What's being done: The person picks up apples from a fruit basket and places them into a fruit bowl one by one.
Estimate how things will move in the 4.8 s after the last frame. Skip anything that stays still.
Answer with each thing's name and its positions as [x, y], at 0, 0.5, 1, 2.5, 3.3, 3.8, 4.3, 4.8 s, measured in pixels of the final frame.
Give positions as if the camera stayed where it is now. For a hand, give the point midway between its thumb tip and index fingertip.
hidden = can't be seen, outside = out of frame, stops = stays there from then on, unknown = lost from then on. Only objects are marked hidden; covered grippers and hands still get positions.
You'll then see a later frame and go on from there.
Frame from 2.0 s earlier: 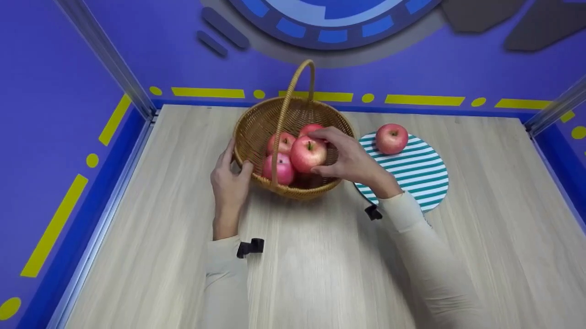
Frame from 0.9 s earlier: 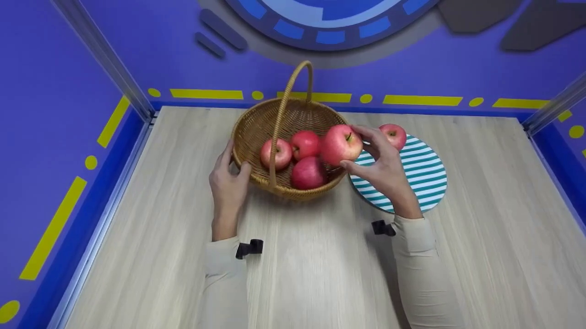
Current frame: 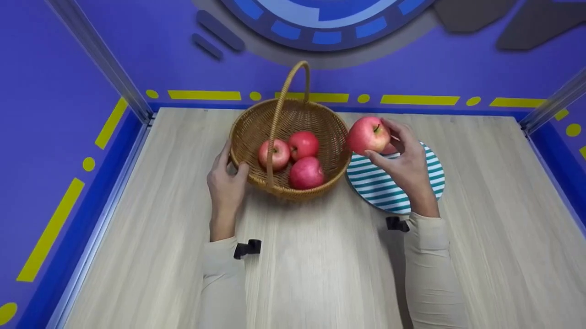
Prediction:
red-yellow apple: [368, 136] [375, 138] [370, 144] [364, 154] stops
right hand: [375, 140] [381, 141] [376, 146] [368, 158] [370, 160] [371, 154] [367, 148] [337, 154]

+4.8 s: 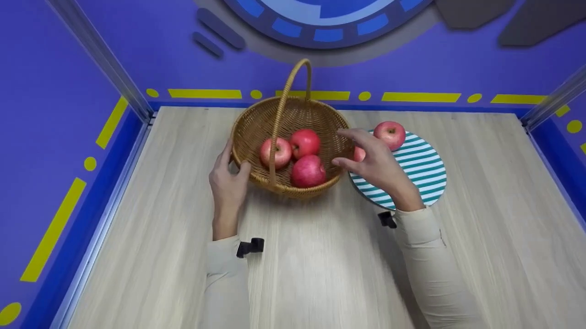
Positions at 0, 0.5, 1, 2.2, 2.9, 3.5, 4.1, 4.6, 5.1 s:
deep pink apple: [309, 171] [309, 171] [309, 172] [305, 157] [324, 149] [347, 150] [376, 143] [401, 140] [411, 145]
right hand: [339, 152] [320, 165] [315, 171] [314, 159] [326, 145] [352, 149] [380, 142] [406, 141] [416, 144]

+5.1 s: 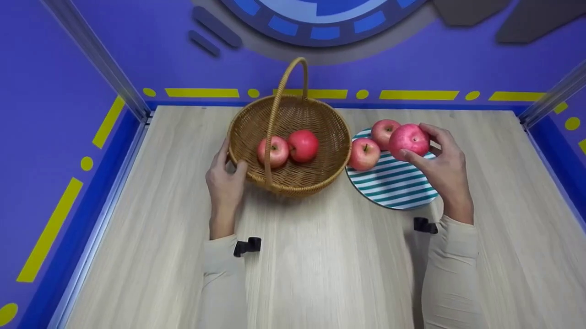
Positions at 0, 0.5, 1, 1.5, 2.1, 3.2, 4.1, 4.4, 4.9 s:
deep pink apple: [408, 143] [405, 150] [402, 155] [399, 157] stops
right hand: [414, 142] [411, 151] [408, 155] [405, 157] [402, 158] [400, 158] [405, 152] [397, 150] [366, 149]

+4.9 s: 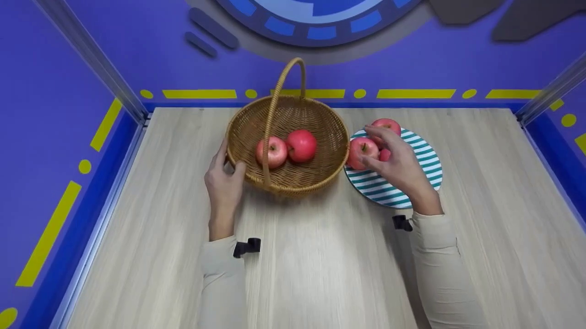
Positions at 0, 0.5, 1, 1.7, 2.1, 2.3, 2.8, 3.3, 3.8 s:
right hand: [365, 148] [335, 146] [313, 151] [300, 150] [297, 151] [297, 151] [299, 151] [299, 152] [302, 143]

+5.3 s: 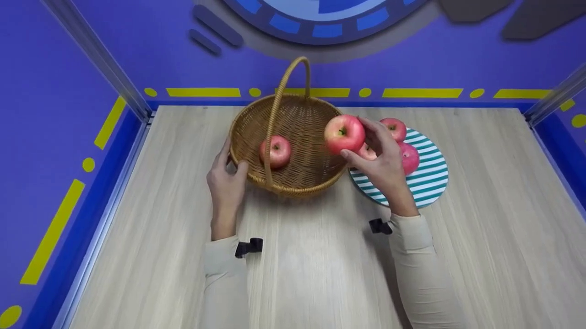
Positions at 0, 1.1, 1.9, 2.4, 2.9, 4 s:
bright red apple: [344, 135] [424, 121] [441, 135] [439, 146] [436, 152] [436, 154]
right hand: [354, 139] [433, 125] [452, 136] [450, 147] [447, 151] [446, 155]

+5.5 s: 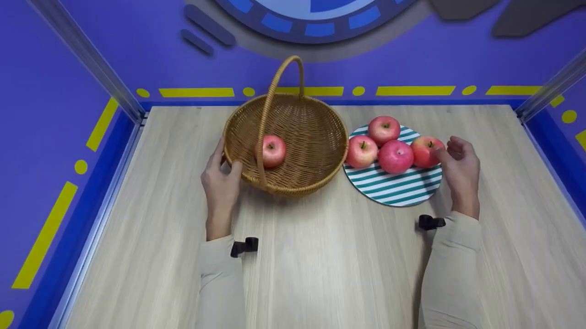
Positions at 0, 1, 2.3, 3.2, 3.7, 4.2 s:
right hand: [447, 144] [417, 133] [332, 139] [292, 145] [282, 147] [279, 151]

